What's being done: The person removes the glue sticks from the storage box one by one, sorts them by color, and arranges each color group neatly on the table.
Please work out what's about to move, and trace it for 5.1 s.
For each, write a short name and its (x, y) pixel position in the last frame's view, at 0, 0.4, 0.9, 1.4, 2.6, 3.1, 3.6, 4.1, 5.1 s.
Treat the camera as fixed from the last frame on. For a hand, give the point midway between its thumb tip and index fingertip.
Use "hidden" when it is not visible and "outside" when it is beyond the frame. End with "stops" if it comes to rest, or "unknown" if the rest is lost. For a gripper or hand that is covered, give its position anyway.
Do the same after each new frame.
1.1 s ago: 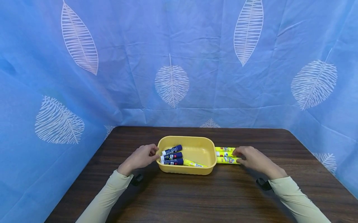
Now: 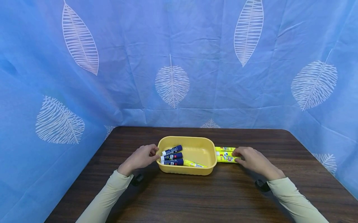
yellow glue stick: (195, 164) (195, 164) (195, 164) (195, 164) (195, 164) (195, 164) (195, 165) (195, 165) (205, 149)
right hand: (239, 159) (240, 158) (238, 153) (229, 151) (206, 160) (204, 163) (204, 165) (205, 166) (213, 151)

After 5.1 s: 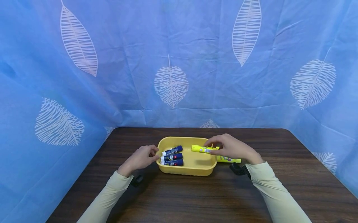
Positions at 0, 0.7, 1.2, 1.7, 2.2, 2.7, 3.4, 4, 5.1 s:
yellow glue stick: (205, 149) (222, 149) (233, 155) (233, 162) (230, 164) (229, 166) (229, 166) (234, 164) (234, 164)
right hand: (213, 151) (231, 150) (242, 156) (241, 163) (238, 165) (237, 167) (237, 167) (239, 163) (212, 144)

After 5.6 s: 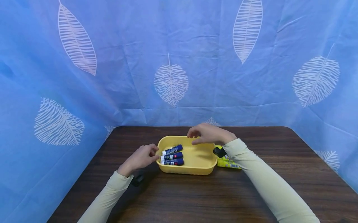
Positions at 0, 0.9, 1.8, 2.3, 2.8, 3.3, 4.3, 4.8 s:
dark blue glue stick: (172, 150) (172, 150) (172, 151) (172, 151) (170, 148) (173, 144) (199, 136) (217, 135)
right hand: (195, 142) (180, 146) (179, 151) (178, 151) (176, 147) (180, 143) (207, 137) (225, 136)

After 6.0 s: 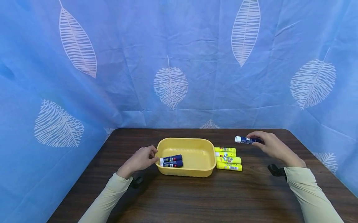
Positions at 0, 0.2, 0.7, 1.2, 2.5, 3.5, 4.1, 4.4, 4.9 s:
dark blue glue stick: (248, 141) (249, 141) (249, 145) (249, 150) stops
right hand: (256, 141) (257, 142) (257, 146) (256, 150) (255, 151) (255, 150) (248, 142) (237, 138) (216, 134)

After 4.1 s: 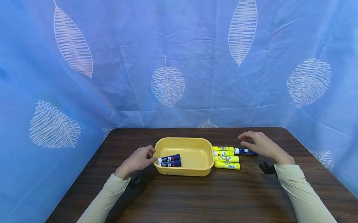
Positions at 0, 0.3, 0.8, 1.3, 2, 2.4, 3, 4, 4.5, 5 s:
dark blue glue stick: (169, 158) (169, 158) (169, 158) (169, 158) (169, 158) (169, 158) (169, 158) (176, 146) (192, 140) (210, 142)
right hand: (246, 141) (235, 137) (213, 134) (194, 134) (180, 147) (178, 155) (177, 158) (185, 144) (201, 141) (220, 142)

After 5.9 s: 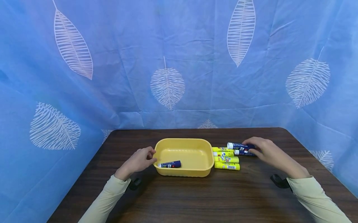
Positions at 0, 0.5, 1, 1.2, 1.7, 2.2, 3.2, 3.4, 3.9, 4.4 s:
dark blue glue stick: (241, 147) (250, 150) (250, 154) (250, 155) (249, 157) (248, 157) (248, 155) (248, 155) hidden hidden
right hand: (252, 147) (261, 150) (260, 155) (260, 156) (259, 158) (259, 158) (242, 174) (241, 174) (240, 169) (219, 150)

